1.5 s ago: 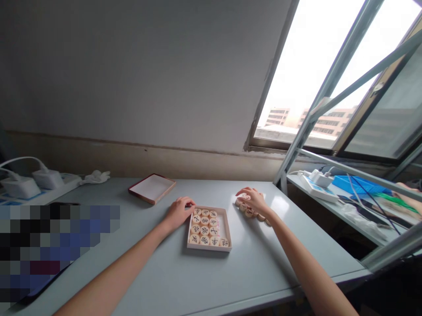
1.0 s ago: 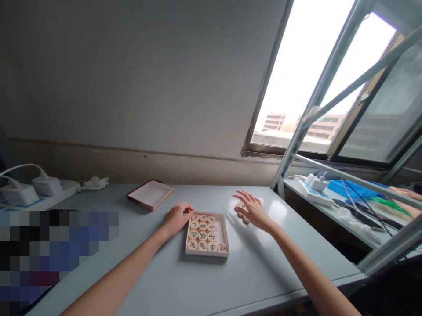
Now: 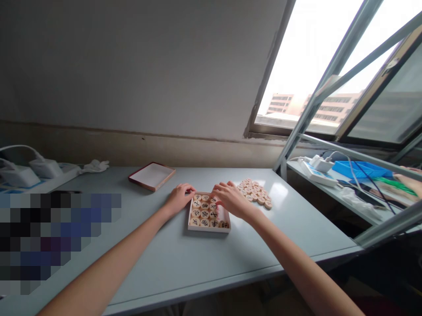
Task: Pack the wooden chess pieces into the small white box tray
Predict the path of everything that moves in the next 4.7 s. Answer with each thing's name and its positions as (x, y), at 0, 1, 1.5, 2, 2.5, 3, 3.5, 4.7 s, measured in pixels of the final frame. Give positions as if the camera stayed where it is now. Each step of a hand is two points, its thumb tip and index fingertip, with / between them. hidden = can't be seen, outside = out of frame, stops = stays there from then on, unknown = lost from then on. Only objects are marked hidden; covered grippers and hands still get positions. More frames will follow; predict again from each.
round wooden chess piece: (223, 225) (234, 208) (251, 205) hidden hidden hidden hidden hidden
round wooden chess piece: (214, 201) (214, 201) (214, 201) (214, 201) (214, 201) (213, 199) (235, 192) hidden
round wooden chess piece: (213, 206) (213, 206) (213, 206) (213, 206) (213, 206) (213, 206) (213, 206) (232, 195)
right hand: (215, 202)/(211, 199) (233, 211)/(234, 205) (254, 205)/(255, 206) (253, 205)/(252, 207) (218, 228)/(217, 221) (215, 203)/(213, 199) (234, 193)/(235, 192) (231, 198)/(232, 194)

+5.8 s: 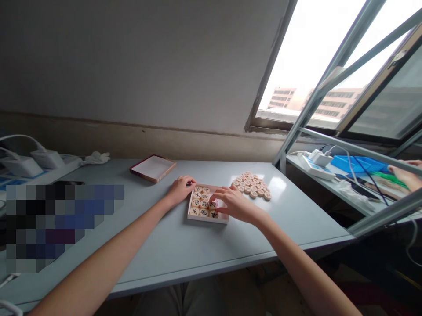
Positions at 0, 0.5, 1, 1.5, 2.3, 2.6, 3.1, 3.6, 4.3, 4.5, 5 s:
round wooden chess piece: (213, 205) (247, 195) (246, 195) hidden hidden hidden hidden hidden hidden hidden hidden
round wooden chess piece: (214, 214) (214, 214) (214, 214) (210, 211) (220, 212) (219, 209) (219, 205) (233, 190) hidden hidden hidden
round wooden chess piece: (205, 197) (205, 197) (205, 197) (205, 197) (205, 197) (205, 197) (205, 197) (205, 197) (205, 197) (205, 193) (237, 192)
right hand: (215, 210)/(211, 204) (246, 197)/(246, 193) (248, 194)/(248, 195) (212, 213)/(208, 211) (221, 215)/(211, 217) (218, 211)/(212, 209) (218, 207)/(214, 205) (234, 188)/(231, 189) (207, 197)/(201, 190) (208, 199)/(205, 191) (242, 192)/(239, 190)

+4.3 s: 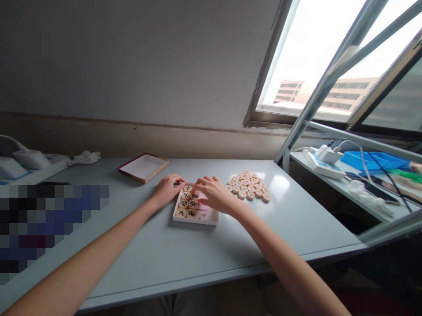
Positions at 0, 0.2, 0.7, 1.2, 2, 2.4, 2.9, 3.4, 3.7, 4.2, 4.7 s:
round wooden chess piece: (194, 194) (196, 194) (232, 192) (232, 196) hidden hidden hidden hidden hidden hidden hidden
round wooden chess piece: (193, 204) (193, 204) (193, 204) (193, 204) (193, 204) (192, 205) (195, 206) (228, 192) (227, 192) (225, 195) hidden
right hand: (198, 199)/(191, 191) (199, 201)/(195, 192) (236, 193)/(234, 191) (235, 199)/(225, 187) (206, 193)/(197, 187) (198, 204)/(191, 201) (199, 207)/(197, 203) (232, 195)/(227, 189) (230, 196)/(225, 193) (228, 198)/(221, 193) (208, 191)/(202, 186)

